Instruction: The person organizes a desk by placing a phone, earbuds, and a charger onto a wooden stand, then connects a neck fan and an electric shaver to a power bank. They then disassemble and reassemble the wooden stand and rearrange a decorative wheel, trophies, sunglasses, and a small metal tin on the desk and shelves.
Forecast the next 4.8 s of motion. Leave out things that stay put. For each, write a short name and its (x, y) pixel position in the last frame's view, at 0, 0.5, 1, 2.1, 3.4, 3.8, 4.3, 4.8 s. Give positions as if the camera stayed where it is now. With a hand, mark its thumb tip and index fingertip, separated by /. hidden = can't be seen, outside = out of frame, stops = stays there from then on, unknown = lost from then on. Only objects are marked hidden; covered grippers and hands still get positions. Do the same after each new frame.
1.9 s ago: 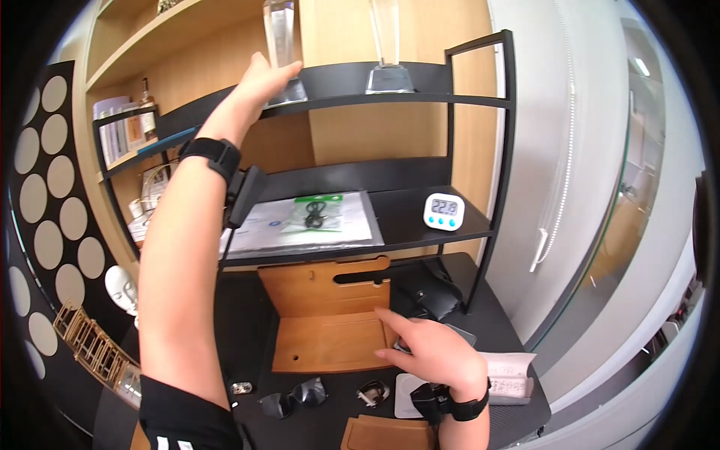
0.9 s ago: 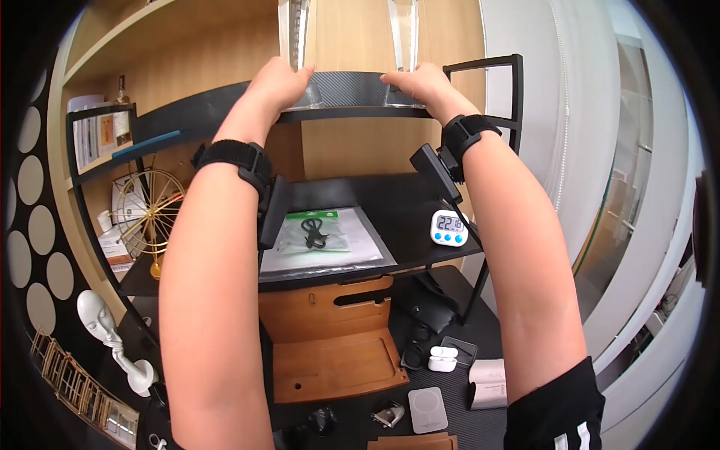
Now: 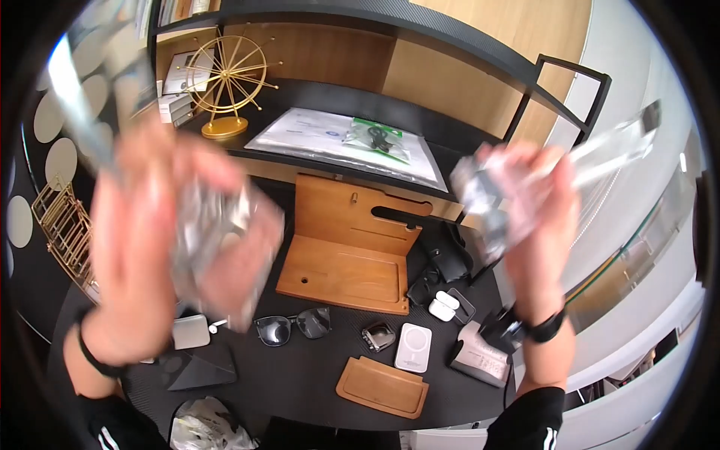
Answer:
clear crystal trophy: (152, 157) (212, 212) (229, 200) (236, 192) (212, 185) (222, 179) (225, 177) (216, 183)
clear crystal trophy: (562, 174) (271, 226) (256, 206) (264, 197) (234, 188) (244, 181) (247, 180) (239, 184)
left hand: (167, 180)/(196, 138) (224, 242)/(223, 220) (238, 219)/(240, 197) (242, 205)/(244, 188) (217, 198)/(214, 181) (227, 189)/(219, 177) (229, 189)/(222, 175) (222, 197)/(215, 184)
right hand: (564, 154)/(526, 161) (264, 250)/(272, 242) (251, 228)/(259, 227) (253, 220)/(264, 213) (230, 209)/(243, 198) (240, 199)/(251, 190) (242, 197)/(253, 187) (235, 203)/(245, 194)

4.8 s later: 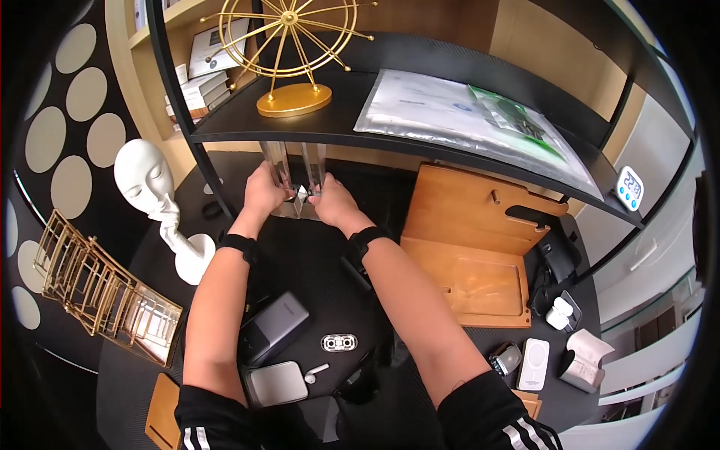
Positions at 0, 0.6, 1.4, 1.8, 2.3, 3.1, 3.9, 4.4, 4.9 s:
left hand: (291, 193)/(279, 177) (285, 196)/(275, 173) (441, 442)/(429, 402) (473, 377)/(464, 334) (467, 370)/(453, 323) (478, 358)/(469, 328) (473, 317)/(473, 305) (477, 325)/(476, 310) (491, 336)/(491, 324)
right hand: (310, 198)/(321, 185) (305, 206)/(320, 185) (469, 379)/(473, 332) (492, 363)/(499, 324) (467, 354)/(475, 307) (479, 366)/(480, 319) (497, 358)/(489, 321) (519, 376)/(508, 343) (500, 378)/(497, 343)

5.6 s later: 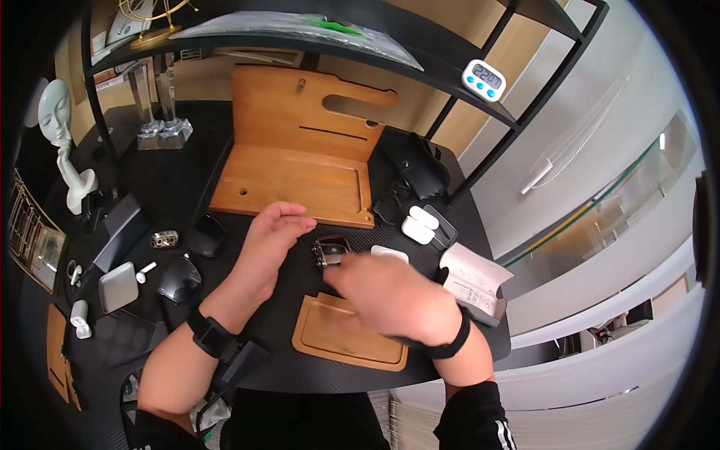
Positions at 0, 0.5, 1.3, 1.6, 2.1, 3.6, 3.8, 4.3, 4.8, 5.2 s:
small wooden tray: (349, 335) (348, 342) (345, 345) (343, 344) (333, 346) (317, 188) (329, 166) (323, 148) (326, 156) (326, 155)
left hand: (303, 223)/(305, 211) (303, 224)/(304, 212) (299, 222)/(300, 210) (299, 224)/(300, 210) (293, 218)/(293, 206) (279, 193)/(293, 186) (289, 160)/(306, 164) (294, 144)/(310, 145) (291, 140)/(315, 149) (281, 140)/(310, 151)
right hand: (342, 315)/(340, 278) (337, 346)/(327, 297) (335, 379)/(311, 298) (335, 378)/(299, 293) (337, 372)/(288, 321) (358, 186)/(380, 143) (377, 146)/(360, 139) (345, 159)/(338, 151) (349, 164)/(343, 157) (354, 162)/(346, 155)

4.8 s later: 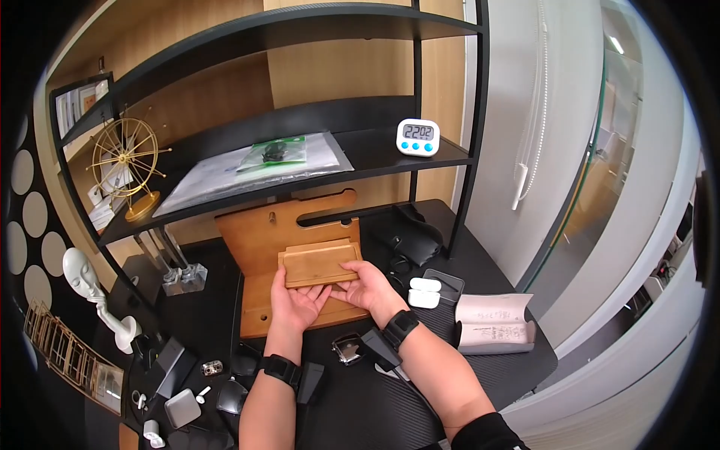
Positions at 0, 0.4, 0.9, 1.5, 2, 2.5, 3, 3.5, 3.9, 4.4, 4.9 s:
left hand: (283, 264)/(308, 263) (277, 267)/(306, 265) (277, 267)/(309, 266) (277, 269)/(312, 267) (278, 270)/(312, 266) (278, 269)/(312, 267) (277, 270)/(310, 267) (276, 270)/(310, 268) (275, 271)/(311, 268) (277, 269)/(309, 266) (275, 265)/(302, 281)
right hand: (341, 265)/(335, 259) (343, 263)/(336, 257) (343, 267)/(337, 258) (346, 262)/(339, 255) (347, 259)/(345, 252) (351, 257)/(346, 250) (346, 258)/(344, 251) (350, 254)/(347, 251) (349, 255)/(344, 252) (348, 256)/(344, 251) (346, 262)/(349, 257)

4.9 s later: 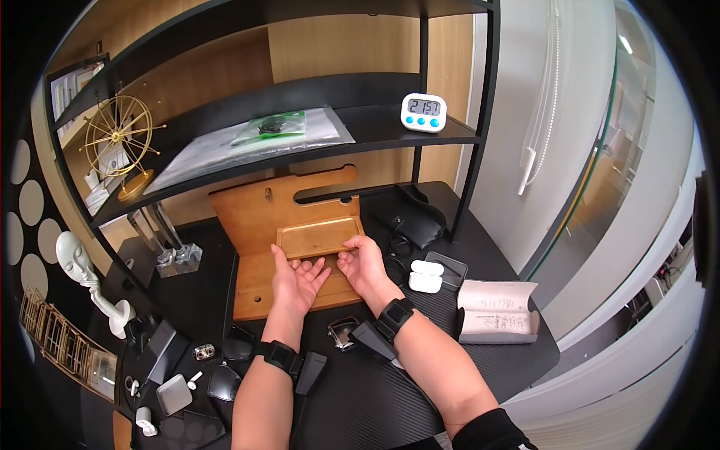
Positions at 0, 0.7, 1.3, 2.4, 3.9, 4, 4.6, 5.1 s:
left hand: (270, 244)/(298, 261) (299, 242)/(308, 252) (302, 242)/(304, 253) (309, 241)/(306, 250) (322, 222)/(319, 207) (343, 219)/(338, 187) (357, 258)/(348, 256) (256, 436)/(226, 398)
right hand: (345, 242)/(348, 237) (340, 241)/(345, 236) (335, 244)/(335, 241) (328, 238)/(319, 248) (340, 217)/(326, 223) (346, 208)/(327, 220) (298, 229)/(304, 260) (214, 414)/(220, 393)

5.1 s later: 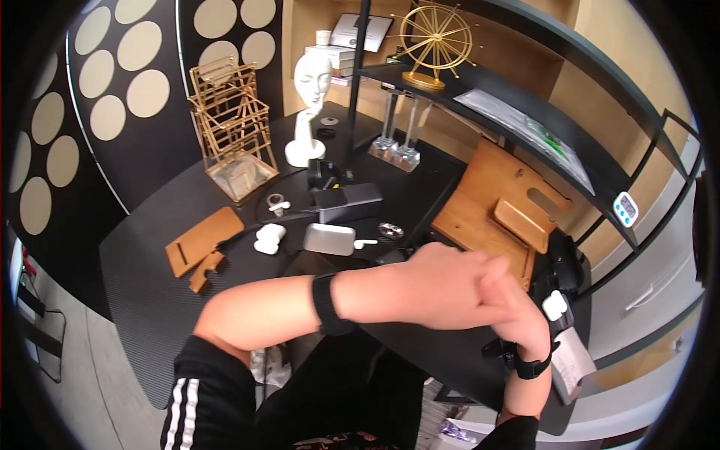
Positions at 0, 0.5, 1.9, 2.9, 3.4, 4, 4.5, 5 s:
flat slotted wooden board: (204, 240) (204, 240) (204, 238) (181, 97) (516, 240) (515, 239) (521, 255) (525, 254)
small notched wooden block: (206, 271) (206, 271) (193, 300) (234, 314) (542, 291) (562, 300) (554, 298) (541, 301)
left hand: (505, 305)/(487, 272) (191, 251)/(178, 225) (193, 275)/(184, 217) (143, 133)/(158, 120) (503, 243)/(510, 249) (507, 247)/(512, 245) (514, 267)/(520, 263) (515, 267)/(524, 265)
right hand: (482, 275)/(464, 266) (247, 315)/(240, 281) (205, 300)/(200, 287) (249, 312)/(250, 300) (542, 291)/(549, 281) (566, 296)/(556, 282) (556, 299)/(558, 281) (553, 298)/(550, 291)

